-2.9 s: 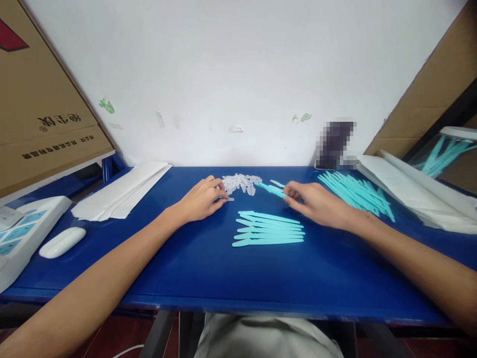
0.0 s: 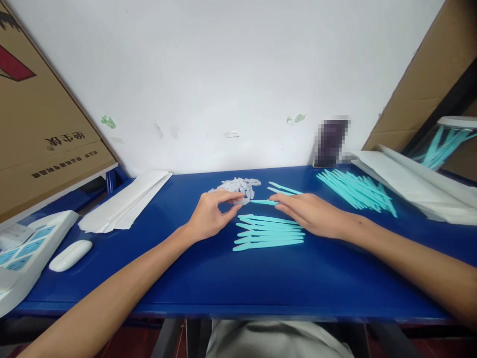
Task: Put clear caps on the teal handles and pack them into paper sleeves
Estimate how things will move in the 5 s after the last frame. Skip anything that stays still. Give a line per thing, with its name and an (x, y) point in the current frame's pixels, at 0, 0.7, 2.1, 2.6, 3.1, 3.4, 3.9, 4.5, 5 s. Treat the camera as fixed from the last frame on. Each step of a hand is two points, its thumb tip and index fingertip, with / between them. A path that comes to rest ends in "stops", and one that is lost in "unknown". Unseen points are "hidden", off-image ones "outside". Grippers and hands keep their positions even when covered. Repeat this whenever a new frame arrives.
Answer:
pair of teal handles: (276, 203) (277, 205) (275, 210) (273, 209) (269, 208) (294, 180) (290, 188) stops
pair of teal handles: (268, 220) (268, 220) (268, 220) (268, 220) (268, 220) (268, 220) (268, 220) (269, 219) (282, 217)
pair of clear caps: (243, 201) (246, 203) (257, 209) (251, 207) (250, 206) (277, 174) (274, 182) stops
left hand: (241, 205)/(246, 197) (240, 207)/(250, 203) (253, 217)/(262, 209) (248, 207)/(240, 217) (253, 207)/(244, 216) (223, 187)/(221, 192) (248, 207)/(258, 196) (248, 208)/(256, 200) (242, 215)/(248, 214)
right hand: (278, 208)/(272, 206) (277, 212)/(269, 204) (272, 219)/(266, 215) (272, 215)/(264, 209) (282, 213)/(258, 199) (294, 184)/(292, 185) (284, 190)/(284, 188) (271, 224)/(264, 220) (284, 217)/(282, 219)

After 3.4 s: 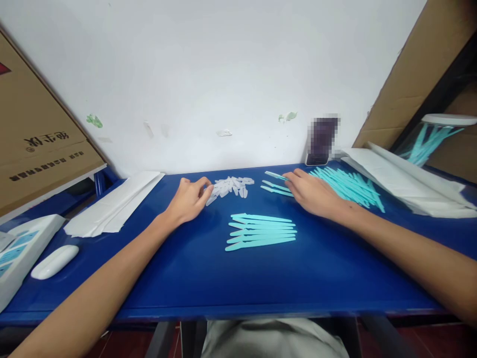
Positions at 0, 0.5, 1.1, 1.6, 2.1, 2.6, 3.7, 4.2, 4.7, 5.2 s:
pair of teal handles: (286, 179) (282, 187) (283, 188) (283, 188) (283, 188) (283, 188) hidden hidden hidden hidden
pair of teal handles: (262, 219) (262, 219) (261, 218) (274, 216) (280, 213) (283, 211) (278, 203) (276, 199) (275, 199) (272, 207)
left hand: (215, 187)/(213, 192) (240, 207)/(251, 196) (241, 208)/(249, 200) (234, 215)/(240, 214) (232, 211)/(232, 215) (231, 209)/(232, 207) (230, 208)/(231, 208) (226, 204)/(228, 207) (229, 207)/(233, 202) (235, 211)/(235, 214)
right hand: (286, 183)/(284, 183) (276, 188)/(276, 187) (263, 223)/(257, 219) (276, 216)/(275, 218) (285, 216)/(285, 216) (288, 215)/(291, 215) (277, 207)/(269, 202) (277, 202)/(271, 202) (276, 200)/(269, 200) (272, 209)/(267, 209)

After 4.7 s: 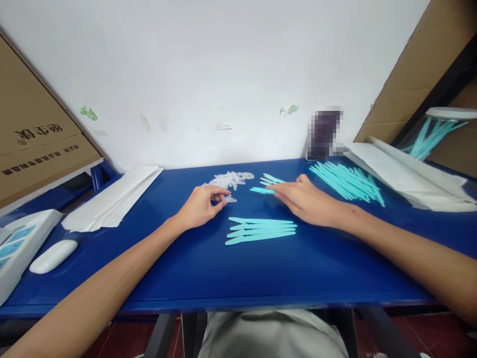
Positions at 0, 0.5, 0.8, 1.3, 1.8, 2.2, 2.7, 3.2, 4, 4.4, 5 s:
pair of teal handles: (275, 193) (272, 202) (270, 202) (266, 205) (266, 205) (268, 204) (267, 204) (263, 207) (262, 205) stops
pair of clear caps: (230, 200) (237, 205) (238, 205) (240, 205) (240, 208) (243, 206) (242, 206) (243, 208) (243, 208) (241, 202) (240, 201)
left hand: (228, 202)/(232, 197) (234, 206)/(234, 209) (236, 207)/(237, 206) (238, 209)/(240, 207) (241, 214)/(243, 208) (242, 212)/(244, 209) (239, 207)/(242, 207) (239, 210)/(245, 207) (240, 211)/(245, 207) (241, 206)/(247, 203) (239, 200)/(245, 194)
right hand: (276, 195)/(268, 195) (272, 204)/(267, 204) (270, 206)/(264, 205) (267, 206)/(265, 206) (268, 208)/(262, 206) (268, 206)/(262, 204) (267, 207)/(258, 203) (268, 207)/(261, 206) (266, 207)/(263, 205) (265, 204)/(267, 205) (263, 205)/(258, 204)

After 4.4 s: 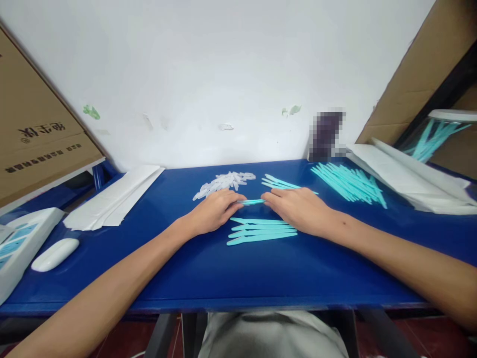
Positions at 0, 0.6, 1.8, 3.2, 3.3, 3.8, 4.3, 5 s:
pair of teal handles: (264, 202) (264, 203) (288, 179) (290, 180) (290, 180) hidden hidden hidden
pair of teal handles: (263, 224) (263, 224) (263, 224) (271, 213) (271, 211) (270, 200) (268, 203) (267, 204)
pair of clear caps: (243, 202) (243, 201) (270, 174) (272, 174) (272, 174) hidden hidden hidden
left hand: (243, 206)/(248, 204) (242, 201)/(247, 194) (225, 199)/(229, 199) (225, 205)/(228, 205) (225, 205)/(227, 205) (229, 208)/(232, 206) (233, 209)/(236, 209) (233, 208)/(240, 208)
right hand: (267, 205)/(269, 205) (266, 206)/(259, 205) (289, 179)/(288, 183) (276, 213)/(275, 216) (276, 211)/(276, 214) (276, 203)/(268, 202) (272, 207)/(267, 207) (272, 207)/(268, 209)

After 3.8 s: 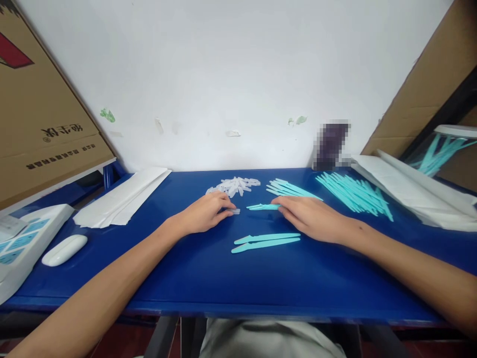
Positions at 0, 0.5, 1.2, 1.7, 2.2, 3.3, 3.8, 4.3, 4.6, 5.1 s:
pair of teal handles: (275, 207) (273, 209) (272, 211) stops
pair of clear caps: (235, 211) (240, 212) (240, 211) (242, 211) (242, 213) (240, 216) (242, 214) (245, 215) stops
left hand: (234, 212)/(237, 211) (238, 214)/(241, 214) (238, 213)/(245, 213) (238, 211)/(246, 207) (238, 213)/(248, 210) (238, 224)/(239, 224) (239, 219)/(237, 218) (246, 223)/(243, 214) (248, 221)/(245, 219) (244, 219)/(244, 217)
right hand: (281, 210)/(273, 209) (277, 213)/(271, 213) (276, 214)/(273, 215) (275, 215)/(272, 218) (277, 214)/(272, 218) (278, 215)/(276, 218) (277, 215)/(274, 219) (274, 217)/(269, 220) (273, 220)/(266, 220) (277, 215)/(271, 218)

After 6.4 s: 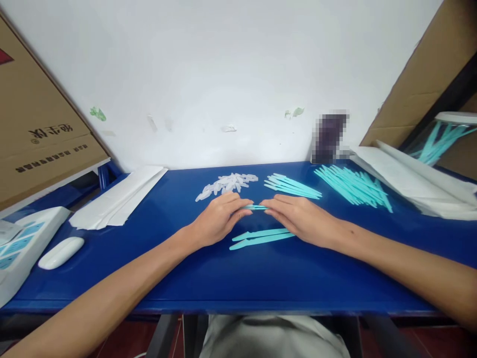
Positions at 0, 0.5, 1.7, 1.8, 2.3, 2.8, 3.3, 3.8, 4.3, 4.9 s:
pair of teal handles: (265, 208) (293, 181) (292, 183) (292, 183) (292, 183) (292, 183) (292, 183) hidden hidden hidden
pair of teal handles: (265, 236) (265, 236) (265, 236) (265, 236) (265, 236) (265, 236) (266, 236) (277, 213) (279, 220) (281, 212)
pair of clear caps: (249, 207) (273, 176) (271, 177) (271, 177) (271, 177) (271, 177) (271, 177) hidden hidden hidden
pair of clear caps: hidden (204, 195) (206, 194) (206, 195) (218, 202) (235, 214) (229, 209) (224, 211) (229, 212) (231, 212)
left hand: (252, 213)/(256, 202) (206, 183)/(204, 188) (208, 194)/(198, 199) (208, 197)/(197, 200) (215, 203)/(205, 207) (233, 218)/(220, 223) (229, 210)/(216, 217) (225, 205)/(226, 208) (227, 217)/(231, 214) (229, 208)/(240, 204)
right hand: (270, 211)/(260, 208) (290, 179)/(293, 185) (275, 212)/(261, 212) (276, 209)/(263, 205) (273, 216)/(264, 209) (274, 226)/(263, 219) (268, 242)/(267, 239) (281, 213)/(282, 217) (283, 217)/(287, 222) (287, 217)/(294, 219)

